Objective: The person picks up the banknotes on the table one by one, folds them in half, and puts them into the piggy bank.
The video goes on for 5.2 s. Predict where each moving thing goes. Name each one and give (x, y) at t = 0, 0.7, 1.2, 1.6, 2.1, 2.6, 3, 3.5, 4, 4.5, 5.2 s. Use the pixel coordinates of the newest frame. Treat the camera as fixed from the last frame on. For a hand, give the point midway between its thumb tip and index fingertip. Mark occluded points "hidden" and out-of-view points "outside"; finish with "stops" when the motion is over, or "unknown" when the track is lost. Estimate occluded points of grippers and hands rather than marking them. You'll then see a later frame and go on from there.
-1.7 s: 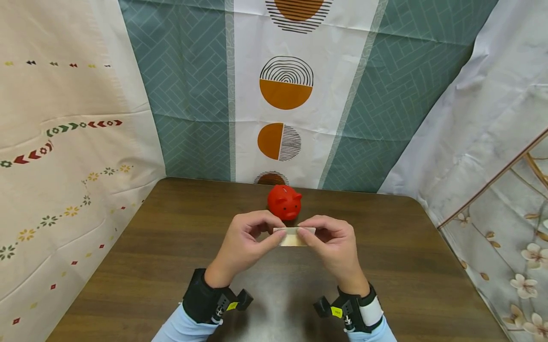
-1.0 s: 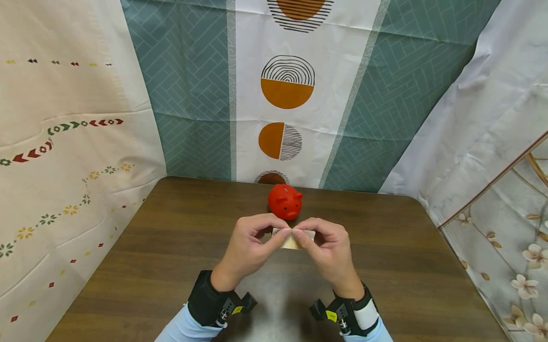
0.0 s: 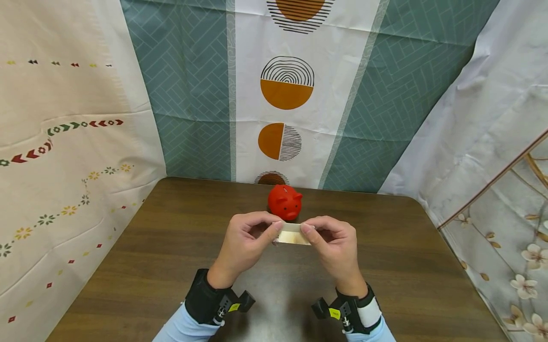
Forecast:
folded pale banknote: (292, 234) (291, 233) (293, 237) (291, 238) (290, 241) (290, 233) (290, 225) (289, 220) (293, 230) stops
left hand: (280, 227) (277, 226) (281, 230) (284, 233) (287, 237) (284, 228) (287, 224) (278, 215) (285, 231) (287, 236) (283, 232)
right hand: (301, 227) (305, 226) (300, 230) (296, 233) (291, 236) (296, 226) (291, 219) (300, 220) (296, 229) (290, 233) (296, 230)

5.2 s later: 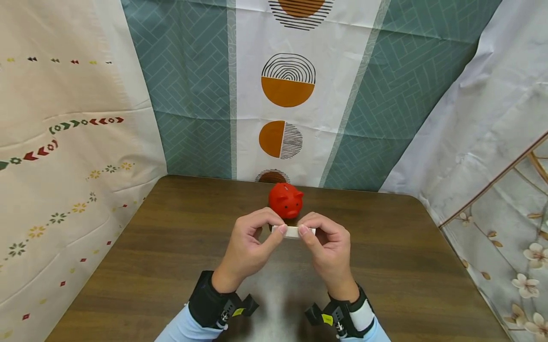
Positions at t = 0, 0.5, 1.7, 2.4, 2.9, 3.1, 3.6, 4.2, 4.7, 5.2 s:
folded pale banknote: (293, 232) (294, 226) (292, 233) (291, 235) (290, 231) (291, 229) (291, 227) (290, 219) (289, 219) (291, 226)
left hand: (284, 231) (280, 225) (284, 231) (287, 232) (282, 229) (280, 227) (277, 224) (275, 220) (276, 221) (279, 226)
right hand: (297, 229) (304, 224) (294, 228) (290, 231) (297, 227) (299, 226) (304, 224) (304, 221) (298, 226) (299, 228)

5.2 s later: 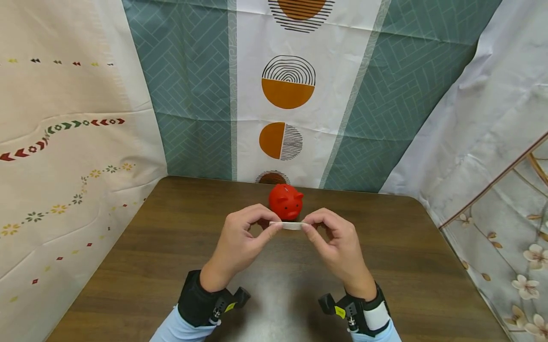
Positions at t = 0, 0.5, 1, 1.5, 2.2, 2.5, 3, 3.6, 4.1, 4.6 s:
left hand: (280, 226) (290, 234) (286, 230) (285, 230) (279, 227) (278, 227) (281, 228) (281, 228) (284, 231) (289, 236)

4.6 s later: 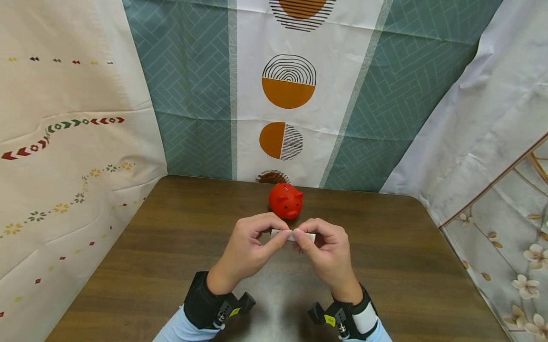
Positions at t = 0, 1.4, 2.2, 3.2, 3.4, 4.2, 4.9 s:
folded pale banknote: (292, 236) (291, 230) (290, 226) (288, 221) (287, 219) (293, 226) (290, 231)
left hand: (288, 236) (282, 231) (277, 225) (272, 218) (273, 219) (274, 226) (276, 229)
right hand: (292, 235) (295, 231) (297, 228) (302, 222) (301, 225) (302, 226) (296, 232)

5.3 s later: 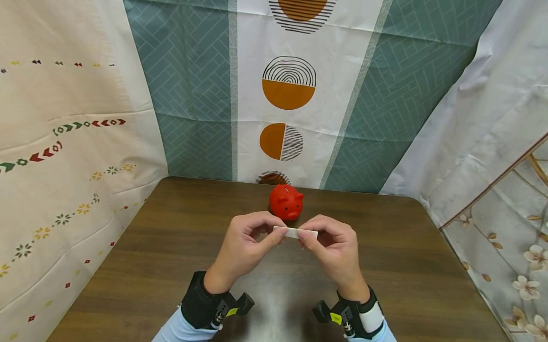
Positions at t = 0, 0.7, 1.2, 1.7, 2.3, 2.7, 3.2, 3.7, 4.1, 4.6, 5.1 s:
folded pale banknote: (295, 233) (294, 236) (293, 237) (295, 229) (294, 229) (294, 229) (295, 228) (294, 224) (294, 223) (294, 220) (301, 213)
left hand: (283, 233) (285, 237) (289, 238) (288, 231) (287, 229) (286, 230) (284, 229) (279, 224) (280, 222) (280, 218) (281, 216)
right hand: (297, 234) (294, 236) (292, 238) (295, 230) (295, 230) (300, 232) (303, 229) (305, 227) (305, 227) (307, 224) (314, 219)

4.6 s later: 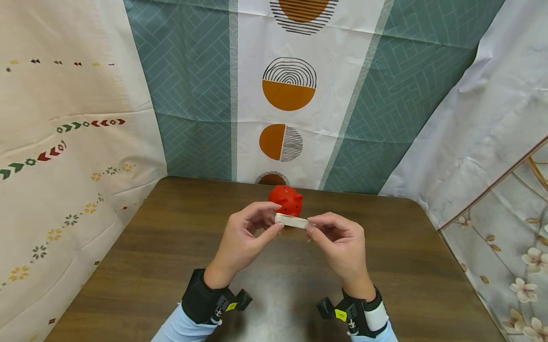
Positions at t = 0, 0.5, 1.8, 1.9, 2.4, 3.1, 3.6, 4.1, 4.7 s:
folded pale banknote: (294, 221) (300, 214) (309, 201) (305, 194) (297, 174) (296, 181) (292, 185) (290, 187) hidden
left hand: (279, 220) (280, 217) (277, 214) (277, 211) (284, 196) stops
right hand: (306, 226) (313, 220) (316, 207) (311, 199) (297, 173) (298, 177) (294, 183) (289, 186) (282, 189)

